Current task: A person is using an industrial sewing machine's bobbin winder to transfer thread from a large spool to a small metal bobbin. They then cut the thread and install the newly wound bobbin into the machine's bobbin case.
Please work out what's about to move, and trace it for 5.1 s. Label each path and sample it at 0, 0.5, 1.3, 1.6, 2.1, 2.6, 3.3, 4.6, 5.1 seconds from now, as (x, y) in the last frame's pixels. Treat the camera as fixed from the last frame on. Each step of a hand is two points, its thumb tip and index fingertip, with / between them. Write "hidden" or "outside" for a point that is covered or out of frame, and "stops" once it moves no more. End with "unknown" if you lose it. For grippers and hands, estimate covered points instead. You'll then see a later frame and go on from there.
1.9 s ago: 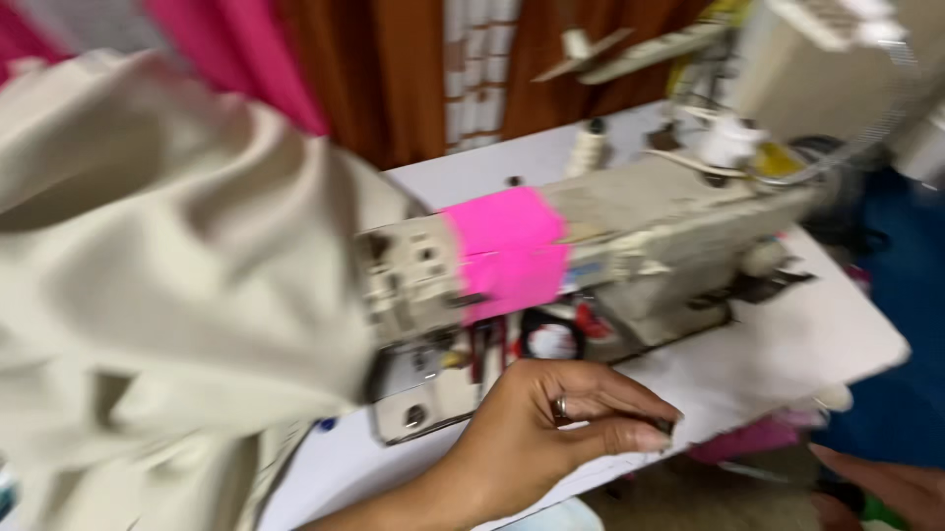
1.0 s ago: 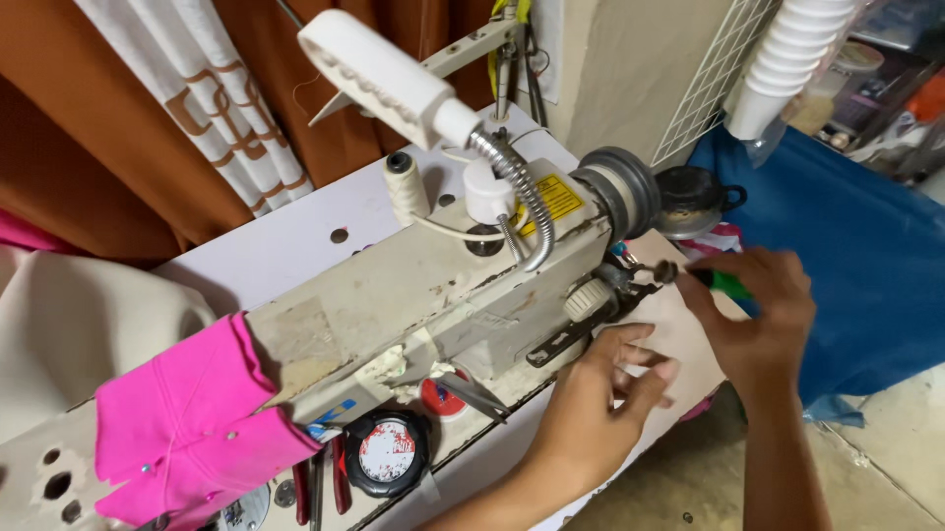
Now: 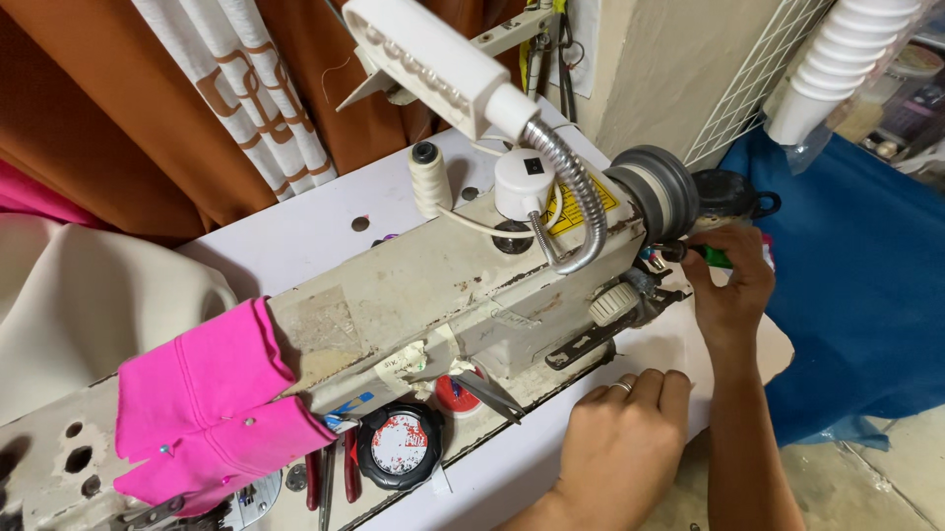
left hand: (659, 405)/(667, 403) (655, 412)/(661, 411) (649, 417)/(654, 414) (669, 405)/(655, 415) (661, 422)/(658, 421) (656, 435)/(659, 427) (655, 439)/(662, 432) stops

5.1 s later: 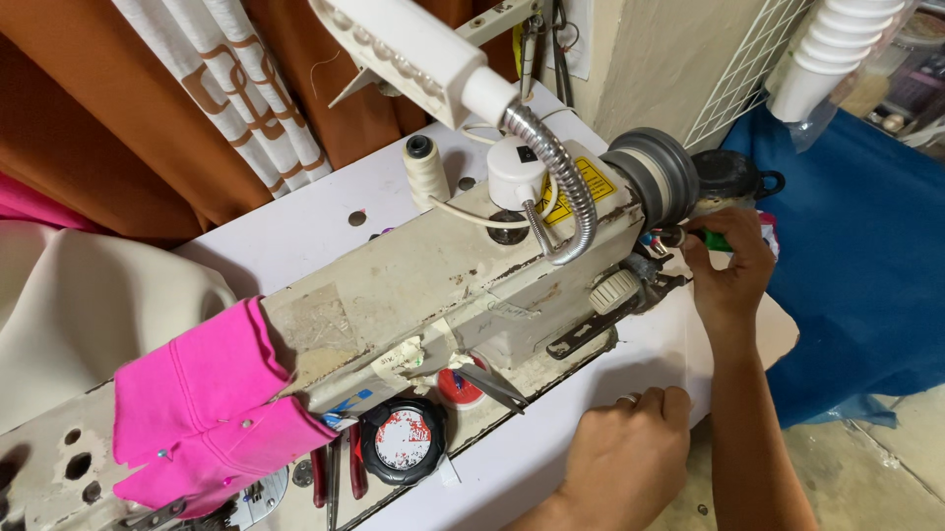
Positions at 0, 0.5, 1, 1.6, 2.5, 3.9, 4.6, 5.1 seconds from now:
left hand: (660, 428)/(665, 420) (662, 428)/(665, 423) (662, 432)/(667, 426) (665, 432)/(669, 425) (665, 429)/(670, 423) (692, 404)/(673, 421) (685, 401)/(668, 416) (666, 414)/(667, 414)

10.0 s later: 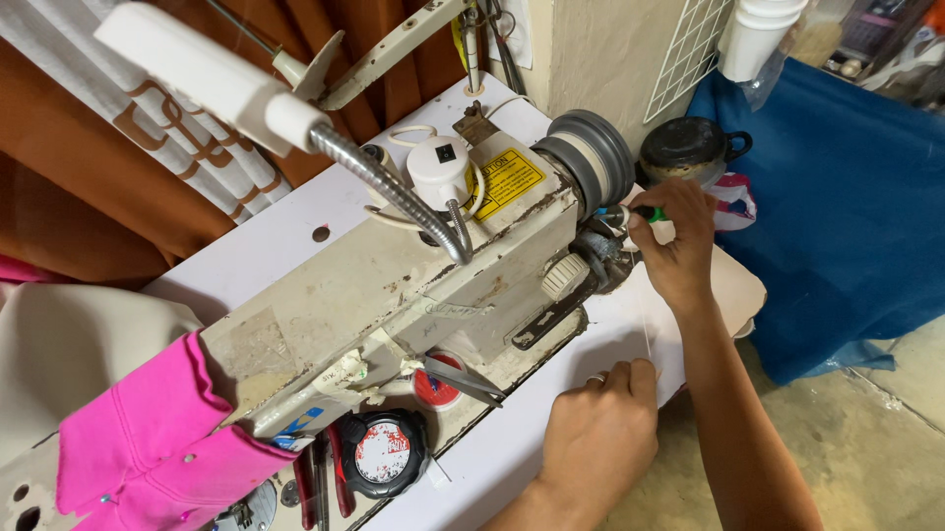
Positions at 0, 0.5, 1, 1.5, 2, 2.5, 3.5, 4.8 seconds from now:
small metal bobbin: (619, 217) (619, 217) (620, 217) (619, 217) (625, 218) (556, 411) outside outside
green-handled screwdriver: (653, 214) (653, 214) (654, 214) (653, 214) (661, 216) (610, 387) outside (281, 519)
left hand: (643, 381)/(635, 388) (635, 387)/(635, 387) (643, 386)/(641, 391) (637, 390)/(639, 391) (619, 406)/(627, 393) outside/(452, 467) outside outside
right hand: (631, 209)/(633, 214) (630, 210)/(631, 215) (631, 210)/(632, 214) (631, 209)/(634, 215) (637, 214)/(641, 218) (566, 405)/(592, 375) outside outside/(256, 515)

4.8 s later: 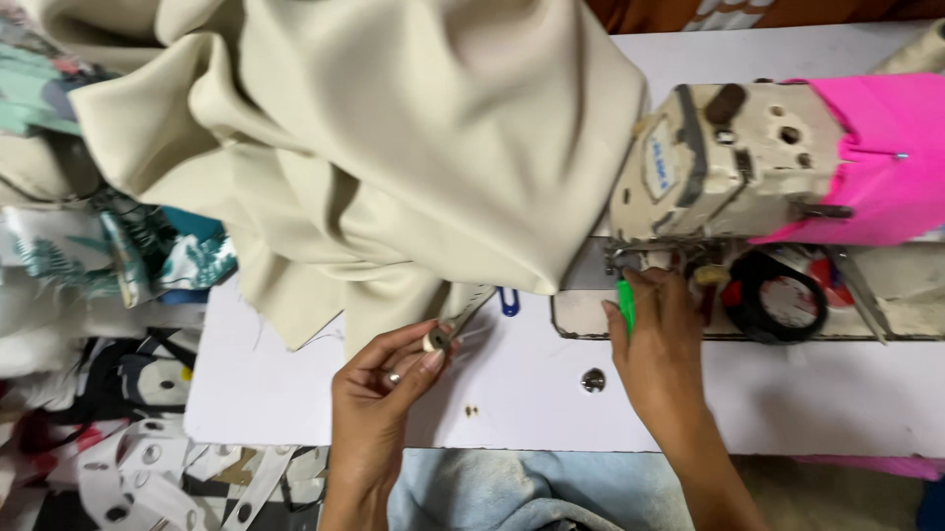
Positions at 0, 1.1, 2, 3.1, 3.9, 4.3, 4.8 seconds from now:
small metal bobbin: (437, 341) (435, 328) (426, 310) hidden hidden hidden hidden
blue thread snips: (509, 299) (536, 297) (507, 349) (866, 356) (877, 356) (877, 358) (850, 337)
left hand: (445, 361)/(435, 324) (436, 331)/(441, 304) (424, 315)/(438, 292) (752, 246)/(776, 238) (649, 281)/(652, 270) (769, 248)/(760, 238) (781, 250)/(770, 245)
right hand: (617, 306)/(634, 282) (554, 318)/(553, 317) (476, 354)/(521, 376) (862, 375)/(879, 341) (868, 368)/(889, 336) (868, 367)/(891, 339) (840, 351)/(866, 319)

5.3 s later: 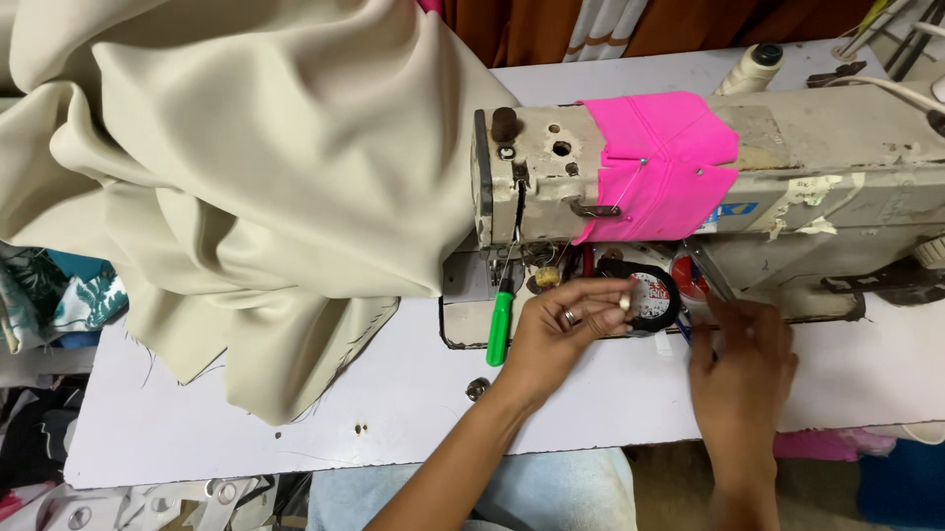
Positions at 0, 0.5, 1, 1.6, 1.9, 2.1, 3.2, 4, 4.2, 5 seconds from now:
small metal bobbin: (628, 301) (548, 344) outside (192, 511) (131, 520) (169, 505) (304, 485) (248, 473) (233, 475) (262, 493)
blue thread snips: (685, 326) (671, 334) (654, 344) hidden hidden hidden hidden hidden hidden hidden
left hand: (622, 315)/(627, 284) (544, 357)/(548, 328) outside (195, 530)/(188, 494) outside/(124, 507) (172, 521)/(162, 492) (294, 513)/(310, 467) (248, 484)/(251, 457) (233, 486)/(236, 455) (254, 485)/(261, 475)
right hand: (693, 325)/(701, 299) (626, 315)/(611, 316) (664, 358)/(665, 331) (342, 499)/(327, 470) (285, 471)/(287, 453) (296, 465)/(309, 453) (320, 468)/(330, 473) (336, 430)/(337, 448) (326, 429)/(338, 461) (330, 445)/(352, 453)

